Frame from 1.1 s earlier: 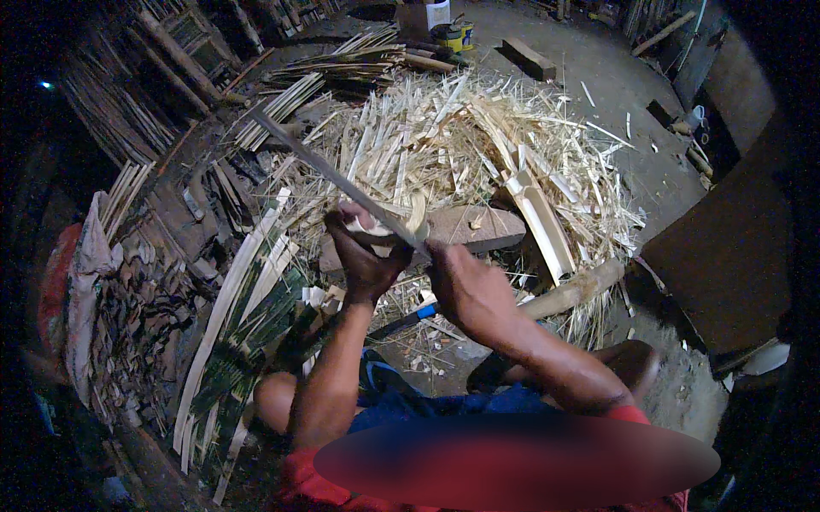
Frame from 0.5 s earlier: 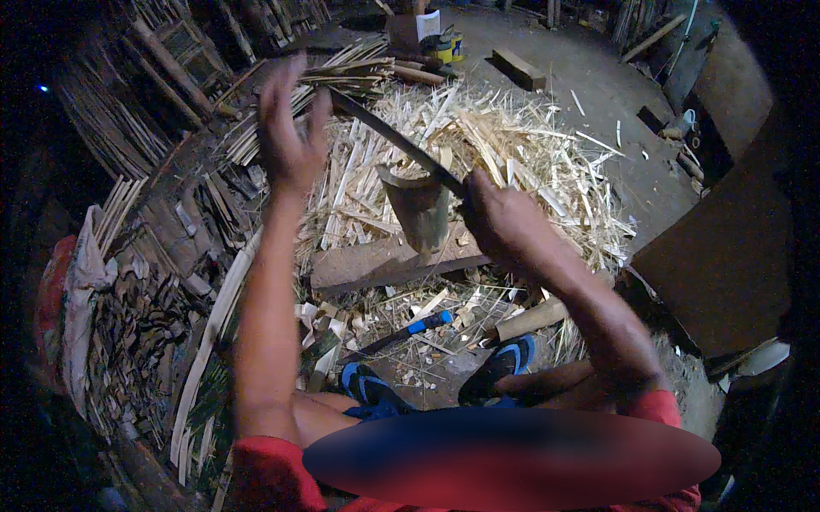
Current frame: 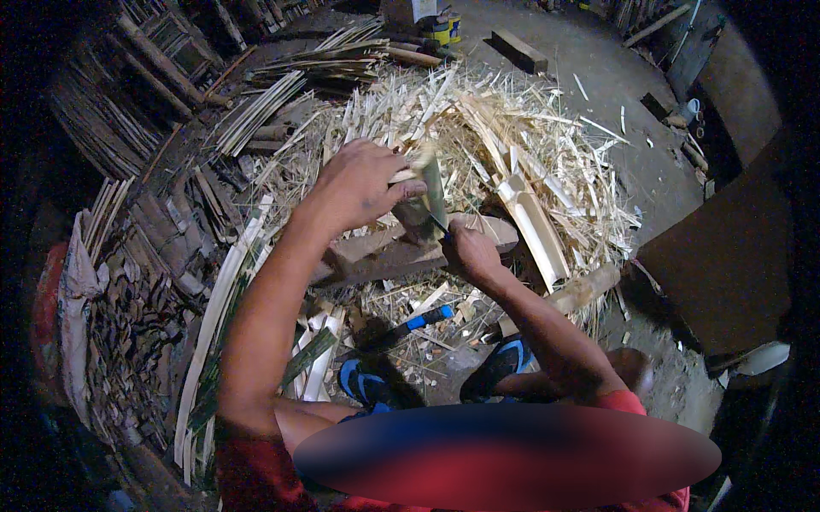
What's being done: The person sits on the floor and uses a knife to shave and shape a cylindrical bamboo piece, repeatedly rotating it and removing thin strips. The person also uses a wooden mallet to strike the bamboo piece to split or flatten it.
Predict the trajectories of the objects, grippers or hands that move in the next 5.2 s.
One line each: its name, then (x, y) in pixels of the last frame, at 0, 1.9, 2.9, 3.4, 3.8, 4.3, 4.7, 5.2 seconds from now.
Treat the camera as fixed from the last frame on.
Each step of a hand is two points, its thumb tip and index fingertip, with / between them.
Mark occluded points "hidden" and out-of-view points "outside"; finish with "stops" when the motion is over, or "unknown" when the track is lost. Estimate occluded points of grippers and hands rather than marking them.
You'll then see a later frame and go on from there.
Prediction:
long knife with blue handle: (434, 220) (415, 246) (417, 192) (422, 191) (404, 150) (417, 129) (438, 220) (409, 195)
green bamboo half-section: (420, 195) (330, 281) (417, 254) (419, 255) (417, 243) (434, 204) (426, 225) (410, 214)
left hand: (398, 180)/(388, 162) (354, 226)/(329, 210) (435, 260)/(419, 239) (429, 259)/(422, 241) (428, 250)/(417, 234) (358, 46)/(361, 35) (427, 183)/(408, 171) (394, 197)/(373, 191)
right hand: (446, 246)/(456, 235) (438, 299)/(446, 288) (456, 303)/(457, 254) (458, 296)/(462, 265) (474, 287)/(485, 260) (494, 210)/(505, 181) (452, 242)/(458, 235) (399, 267)/(414, 253)

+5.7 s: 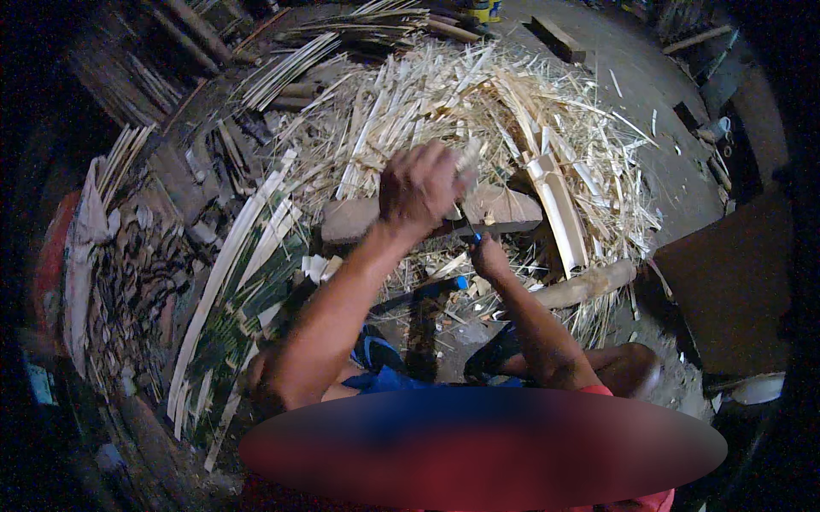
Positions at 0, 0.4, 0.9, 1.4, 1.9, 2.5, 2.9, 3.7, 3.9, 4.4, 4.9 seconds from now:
long knife with blue handle: (464, 215) (443, 213) (417, 234) (463, 215) (612, 193) (633, 189) (527, 162) (415, 174) (419, 162) (441, 79) (454, 94)
green bamboo half-section: (461, 177) (291, 234) (264, 323) hidden hidden hidden hidden hidden hidden hidden hidden
bamboo half-section with pale interior: (560, 215) (560, 215) (560, 215) (560, 215) (554, 212) (553, 185) (450, 203) (451, 223) (454, 221) (468, 193) (469, 169)
left hand: (466, 171)/(443, 161) (267, 190)/(255, 180) (302, 274)/(288, 256) (370, 250)/(378, 227) (553, 246)/(556, 245) (544, 218)/(529, 173) (473, 215)/(425, 162) (480, 235)/(428, 198) (482, 234)/(429, 196) (494, 210)/(431, 159) (395, 0)/outside
right hand: (472, 245)/(482, 235) (457, 260)/(467, 254) (442, 280)/(454, 275) (491, 274)/(501, 264) (610, 267)/(617, 257) (604, 282)/(616, 270) (539, 280)/(547, 240) (490, 273)/(496, 250) (489, 272)/(499, 251) (526, 260)/(545, 228) (539, 183)/(551, 163)

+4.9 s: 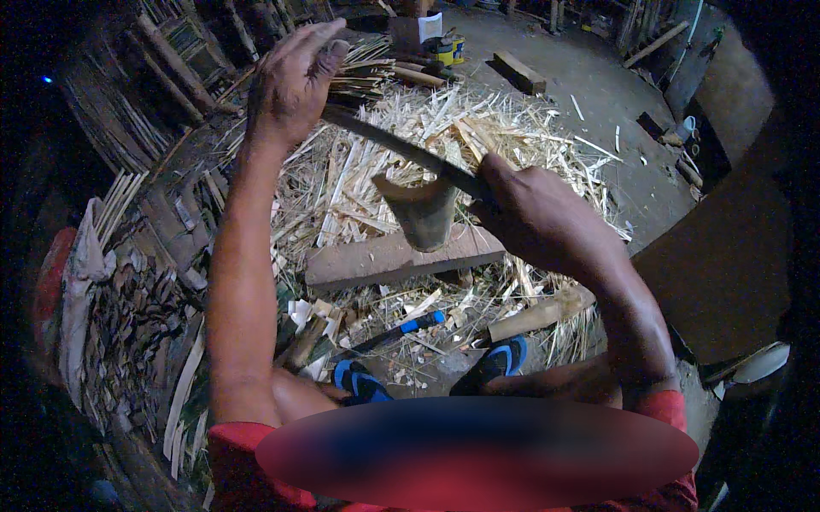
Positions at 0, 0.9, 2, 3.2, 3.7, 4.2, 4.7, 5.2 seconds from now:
long knife with blue handle: (404, 148) (426, 239) (406, 273) (399, 191) (397, 196) (412, 169) (440, 246) (427, 247)
bamboo half-section with pale interior: (420, 211) (402, 224) (284, 340) (400, 255) (403, 261) (419, 229) (418, 229) (425, 210)
left hand: (350, 73)/(342, 46) (402, 215)/(387, 207) (327, 286)/(313, 267) (411, 264)/(401, 248) (415, 268)/(408, 250) (387, 214)/(360, 190) (378, 185)/(392, 183) (419, 194)/(399, 187)
right hand: (481, 216)/(492, 196) (418, 267)/(429, 258) (421, 320)/(435, 319) (439, 298)/(438, 258) (436, 298)/(438, 267) (446, 240)/(460, 227) (452, 262)/(458, 254) (424, 272)/(438, 265)

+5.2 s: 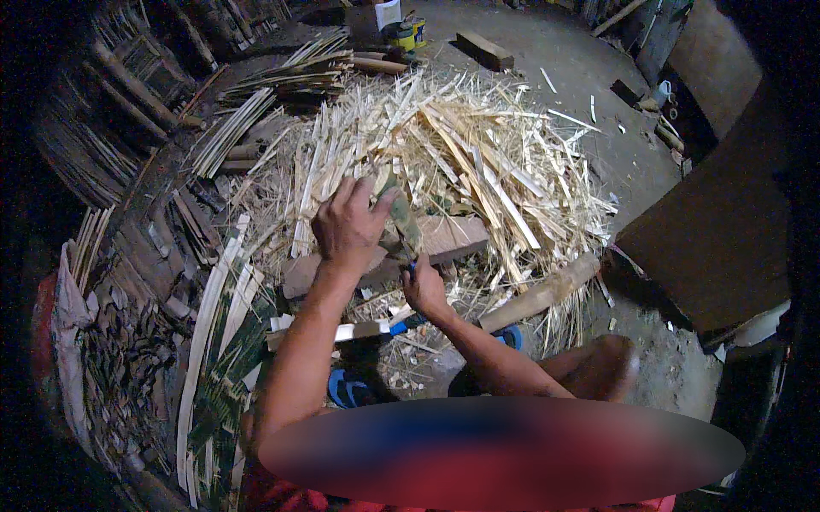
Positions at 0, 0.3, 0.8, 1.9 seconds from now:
long knife with blue handle: (405, 246) (371, 200) (428, 262) (405, 328)
bamboo half-section with pale interior: (395, 215) (406, 226) (261, 311) hidden
left hand: (386, 197)/(364, 192) (411, 226)/(382, 218) (238, 287)/(223, 276) (122, 450)/(108, 420)
right hand: (405, 273)/(418, 264) (418, 280)/(429, 266) (437, 291)/(453, 275) (498, 297)/(495, 270)

